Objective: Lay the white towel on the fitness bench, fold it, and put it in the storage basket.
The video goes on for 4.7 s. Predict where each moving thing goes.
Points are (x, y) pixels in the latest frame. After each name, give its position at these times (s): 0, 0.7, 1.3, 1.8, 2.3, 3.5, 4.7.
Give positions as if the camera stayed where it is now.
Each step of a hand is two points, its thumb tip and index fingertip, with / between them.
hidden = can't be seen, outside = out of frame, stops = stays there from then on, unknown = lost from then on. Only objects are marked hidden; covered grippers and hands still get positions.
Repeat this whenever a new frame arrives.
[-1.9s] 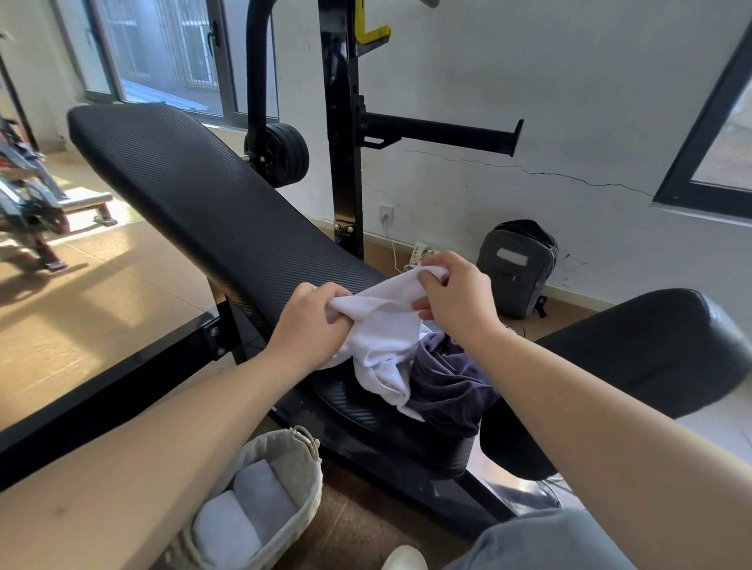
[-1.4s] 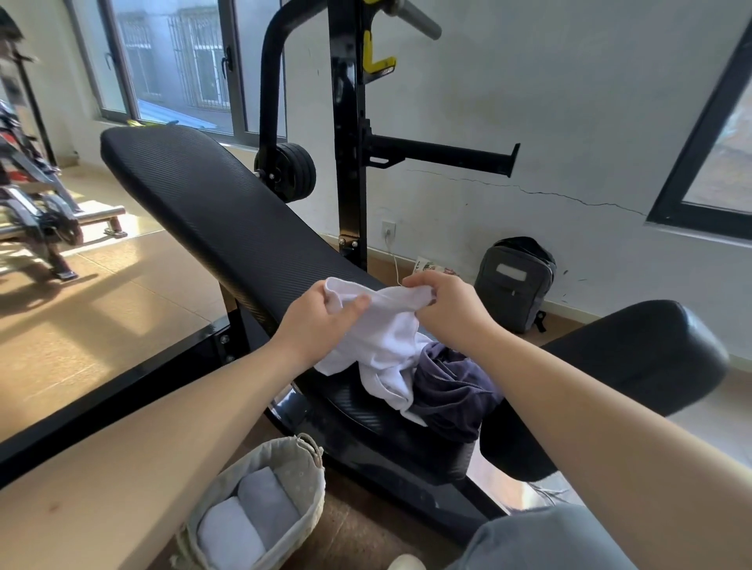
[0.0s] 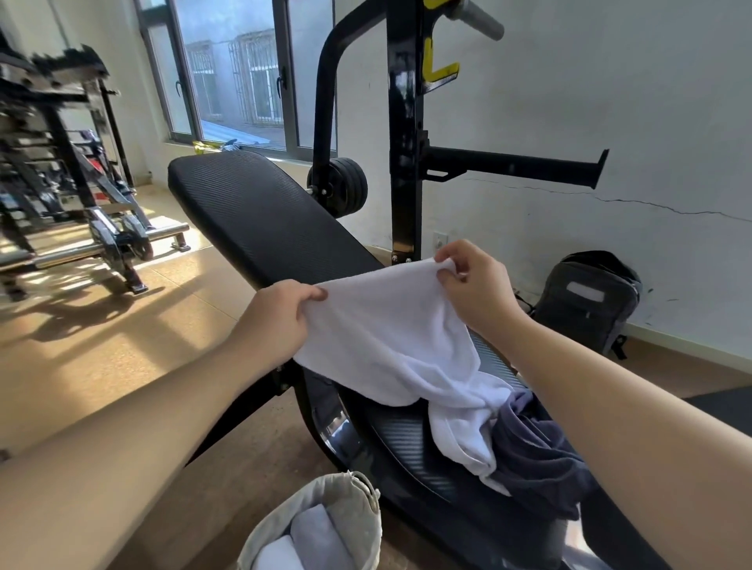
white towel: (405, 347) (397, 338) (383, 315) (351, 315) (336, 302) (328, 305) (338, 292)
left hand: (291, 303)/(321, 284) (296, 312)/(312, 266) (291, 269)/(291, 222) (273, 239)/(249, 217) (225, 211)/(245, 193) (257, 233)/(249, 213) (402, 355)/(405, 330)
right hand: (448, 269)/(434, 263) (435, 265)/(414, 242) (381, 231)/(390, 188) (320, 228)/(336, 194) (322, 216)/(329, 204) (307, 210)/(320, 205) (427, 335)/(438, 314)

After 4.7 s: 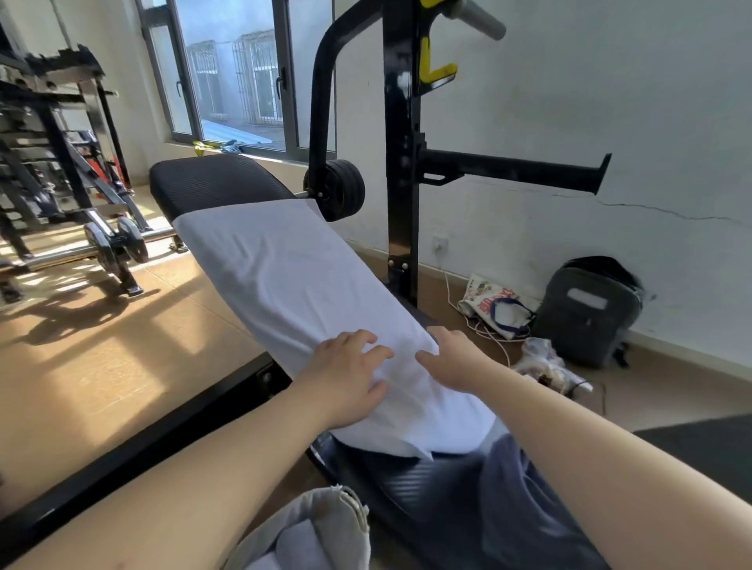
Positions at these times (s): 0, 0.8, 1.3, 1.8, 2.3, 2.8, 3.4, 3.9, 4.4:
white towel: (323, 306) (323, 315) (324, 313) (309, 303) (310, 305) (301, 289) (290, 272) (290, 282) (292, 284)
left hand: (387, 375)/(392, 346) (403, 416)/(389, 419) (386, 410)/(385, 416) (305, 333)/(326, 333) (249, 288)/(257, 281) (203, 240)/(211, 224) (183, 218)/(183, 193) (180, 217)/(172, 207) (185, 219)/(188, 226)
right hand: (417, 351)/(430, 328) (489, 390)/(489, 396) (496, 372)/(494, 362) (476, 358)/(450, 333) (417, 261)/(421, 264) (371, 231)/(356, 220) (315, 207)/(321, 182) (319, 207)/(326, 195) (309, 195)/(302, 203)

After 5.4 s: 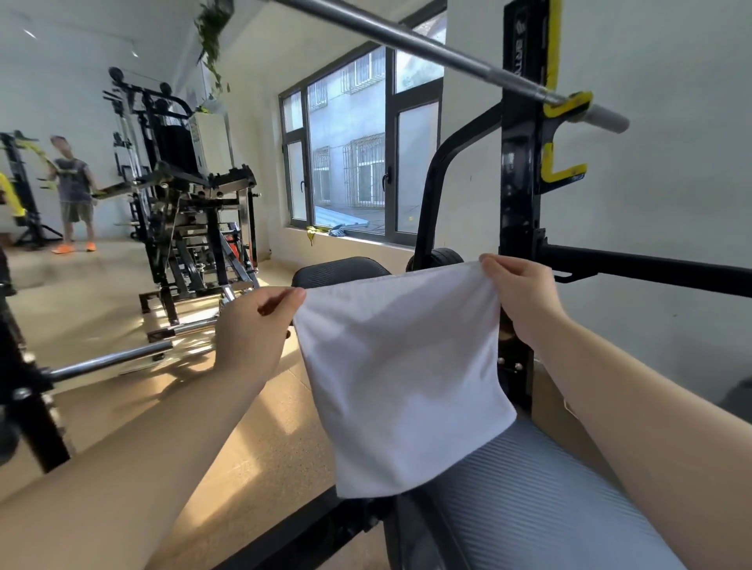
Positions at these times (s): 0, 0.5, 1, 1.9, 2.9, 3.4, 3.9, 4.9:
white towel: (405, 376) (385, 402) (355, 568) outside outside outside outside outside
left hand: (295, 285)/(296, 289) (240, 287)/(245, 291) (178, 414)/(190, 417) (138, 522)/(147, 522) (200, 566)/outside outside outside outside
right hand: (488, 256)/(481, 253) (512, 274)/(502, 274) (505, 396)/(490, 385) (393, 513)/(393, 506) (426, 565)/(427, 565) outside outside outside/(367, 567)

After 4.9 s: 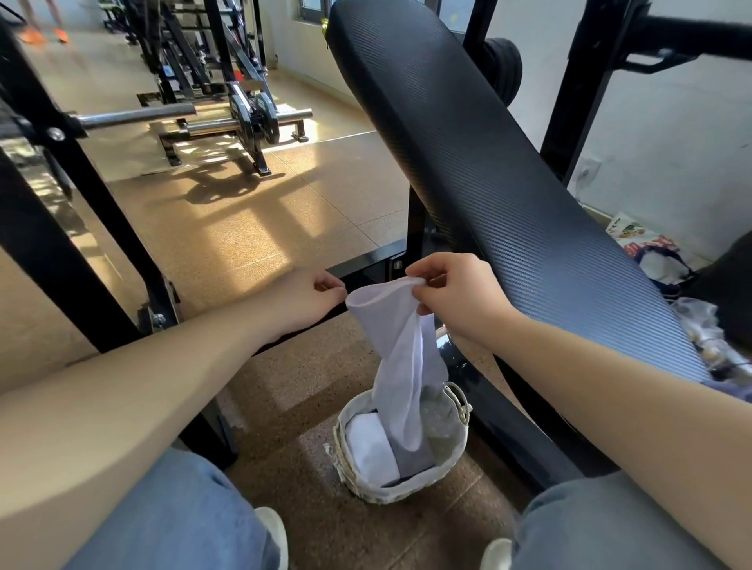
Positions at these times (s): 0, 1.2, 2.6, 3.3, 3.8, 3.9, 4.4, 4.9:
white towel: (402, 350) (383, 338) (388, 326) (380, 319) (389, 317) (390, 318) (383, 306) (386, 311)
left hand: (346, 285)/(348, 289) (349, 287)/(353, 299) (355, 300)/(363, 266) (344, 271)/(342, 270) (350, 257)/(347, 255) (347, 257)/(342, 248) (349, 273)/(363, 268) (351, 280)/(365, 272)
right hand: (422, 285)/(410, 269) (429, 283)/(425, 291) (428, 301)/(414, 272) (413, 278)/(415, 279) (429, 260)/(430, 257) (432, 259)/(438, 243) (430, 268)/(418, 268) (424, 278)/(403, 269)

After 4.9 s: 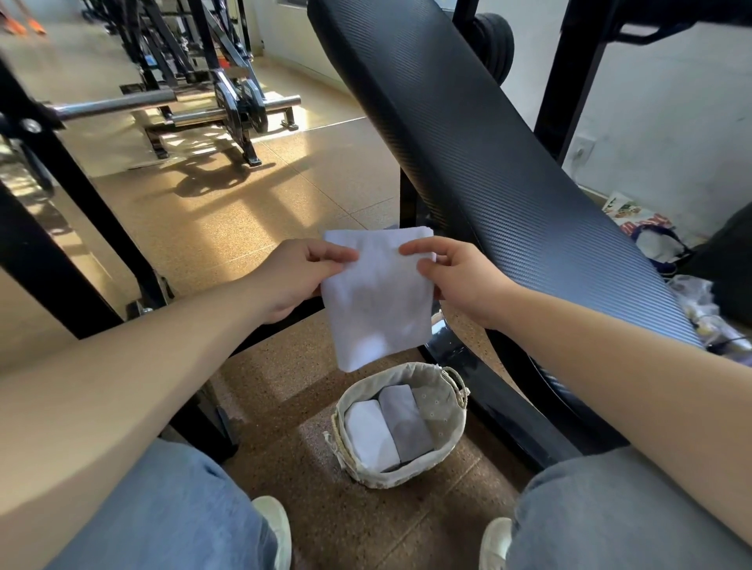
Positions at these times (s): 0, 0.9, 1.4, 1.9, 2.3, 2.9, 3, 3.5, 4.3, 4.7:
white towel: (378, 296) (382, 275) (379, 281) (379, 280) (378, 276) (380, 267) (380, 268) (382, 266) (387, 315) (395, 293)
left hand: (342, 266)/(356, 257) (344, 286)/(360, 240) (351, 282)/(361, 238) (349, 278)/(346, 258) (348, 267)/(343, 241) (356, 272)/(357, 245) (358, 287)/(355, 241) (345, 290)/(353, 240) (342, 302)/(364, 256) (364, 280)/(362, 243)
right hand: (416, 261)/(394, 253) (419, 276)/(405, 227) (410, 282)/(406, 228) (420, 272)/(407, 245) (413, 270)/(414, 244) (408, 268)/(399, 245) (405, 292)/(400, 239) (416, 291)/(406, 238) (401, 320)/(373, 260) (402, 305)/(404, 235)

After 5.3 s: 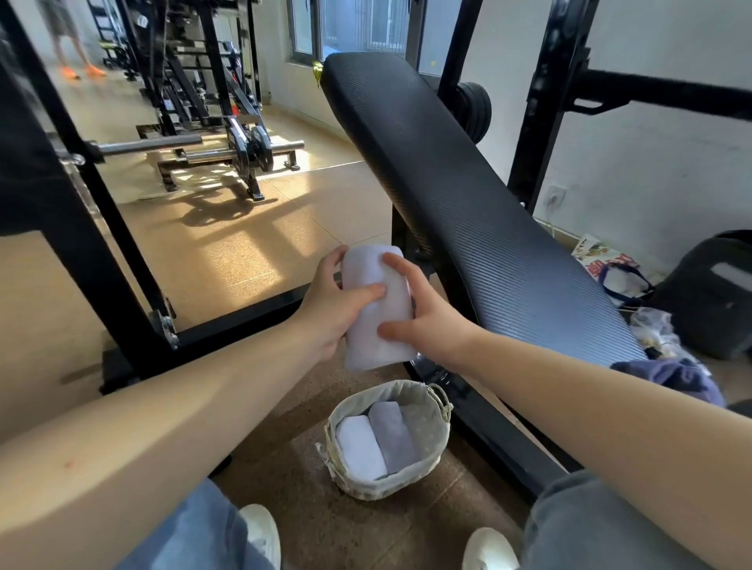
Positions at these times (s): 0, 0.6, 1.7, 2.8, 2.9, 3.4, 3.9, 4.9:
white towel: (376, 308) (379, 360) (394, 399) (400, 408) (402, 408) (417, 407) (406, 411) (403, 422)
left hand: (384, 283)/(346, 242) (380, 340)/(350, 302) (382, 391)/(372, 372) (396, 420)/(385, 391) (397, 417)/(387, 391) (394, 454)/(407, 423) (389, 452)/(396, 431) (385, 452)/(393, 434)
right hand: (379, 329)/(383, 257) (385, 378)/(384, 318) (406, 407)/(390, 372) (405, 418)/(397, 384) (407, 417)/(398, 384) (420, 424)/(406, 396) (417, 427)/(391, 402) (407, 435)/(396, 395)

